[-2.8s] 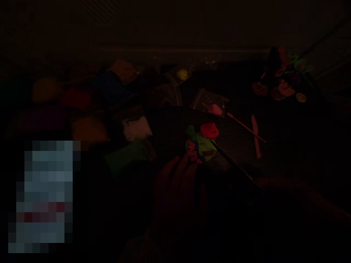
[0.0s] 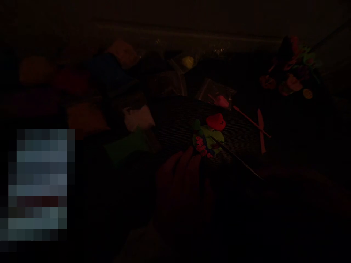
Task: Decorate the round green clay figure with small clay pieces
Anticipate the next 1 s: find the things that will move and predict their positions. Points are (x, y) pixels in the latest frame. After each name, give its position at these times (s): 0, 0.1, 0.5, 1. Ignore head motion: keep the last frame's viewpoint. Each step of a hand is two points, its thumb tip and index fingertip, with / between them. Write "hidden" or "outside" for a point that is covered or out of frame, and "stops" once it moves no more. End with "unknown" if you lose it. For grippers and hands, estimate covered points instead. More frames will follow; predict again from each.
left hand: (204, 181)/(198, 156) (204, 181)/(199, 156) (199, 177)/(198, 162) (203, 178)/(198, 169)

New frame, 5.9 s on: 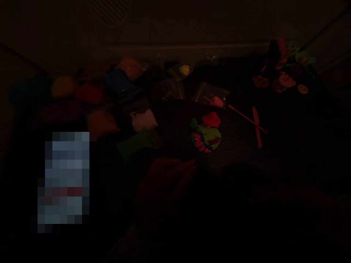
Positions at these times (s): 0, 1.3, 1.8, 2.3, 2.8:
left hand: (191, 169)/(194, 163) (186, 171)/(184, 161) (196, 182)/(192, 163) (201, 184)/(198, 165) (190, 169)/(188, 158)

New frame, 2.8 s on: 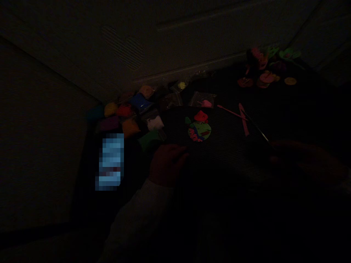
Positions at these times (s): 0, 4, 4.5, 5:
metal scissors with dark handles: (266, 139) hidden (226, 151) (226, 154)
left hand: (186, 155)/(185, 148) (183, 143)/(185, 130) stops

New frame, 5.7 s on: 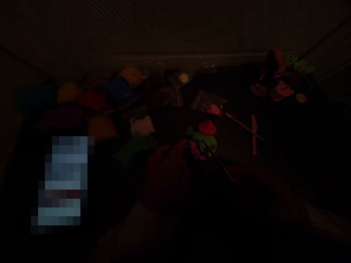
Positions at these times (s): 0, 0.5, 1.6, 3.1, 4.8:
right hand: (234, 195)/(223, 173) (234, 195)/(223, 173) (228, 198)/(222, 176) (226, 197)/(221, 176) unknown

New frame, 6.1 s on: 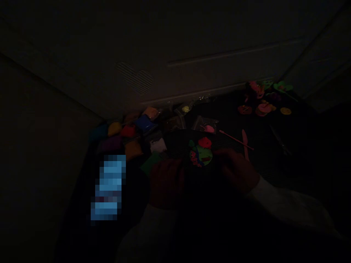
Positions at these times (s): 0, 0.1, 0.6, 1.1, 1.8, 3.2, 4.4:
bag of green clay: (152, 161) (152, 161) (154, 161) (55, 131) (118, 125) hidden outside
left hand: (183, 170)/(182, 160) (182, 171)/(182, 164) (160, 165)/(153, 153) (80, 124)/(38, 120) (124, 124)/(123, 118) unknown
right hand: (225, 166)/(217, 154) (226, 166)/(217, 153) (226, 165)/(219, 153) (225, 164)/(217, 154) (224, 165)/(214, 154) (221, 168)/(214, 161) outside

